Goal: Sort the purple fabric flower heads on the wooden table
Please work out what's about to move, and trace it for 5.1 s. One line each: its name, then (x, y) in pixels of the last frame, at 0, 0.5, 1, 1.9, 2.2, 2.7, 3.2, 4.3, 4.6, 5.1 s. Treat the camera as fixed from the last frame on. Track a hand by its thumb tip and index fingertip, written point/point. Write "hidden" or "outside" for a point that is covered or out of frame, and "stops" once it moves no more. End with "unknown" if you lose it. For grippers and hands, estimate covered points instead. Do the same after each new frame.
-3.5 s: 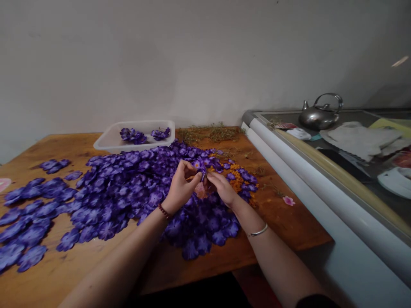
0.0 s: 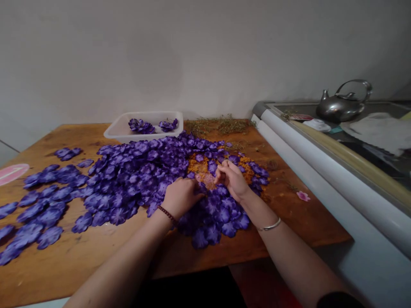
purple fabric flower sprig with green stem: (222, 163) (214, 167) (219, 165) (219, 166) (218, 169) (216, 170) (220, 168) stops
left hand: (202, 194)/(198, 193) (204, 183)/(210, 183) (185, 174)/(187, 176) (200, 167)/(199, 172) (202, 171)/(202, 172) (208, 184)/(207, 186) (197, 170)/(197, 172) (210, 164)/(209, 164) (219, 167)/(212, 165) (215, 167)/(212, 162)
right hand: (217, 166)/(225, 168) (210, 168)/(218, 176) (217, 166)/(230, 171) (219, 168)/(226, 172) (215, 172)/(223, 174) (216, 169)/(227, 171) (221, 164)/(231, 170) (221, 164)/(231, 170) (217, 164)/(228, 170) (217, 165)/(227, 169)

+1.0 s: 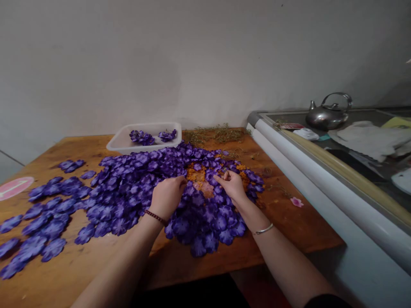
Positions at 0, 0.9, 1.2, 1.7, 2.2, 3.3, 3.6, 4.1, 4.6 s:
left hand: (183, 183)/(185, 185) (197, 176)/(196, 181) (199, 180)/(199, 181) (204, 192)/(204, 194) (195, 179)/(195, 181) (206, 173)/(205, 173) (214, 176)/(208, 174) (211, 176)/(208, 171) (211, 178)/(212, 177)

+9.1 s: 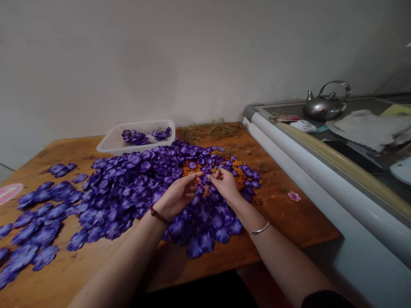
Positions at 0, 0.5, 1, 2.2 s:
left hand: (195, 177)/(202, 174) (203, 181)/(202, 182) (200, 180)/(200, 181) (199, 179)/(199, 182)

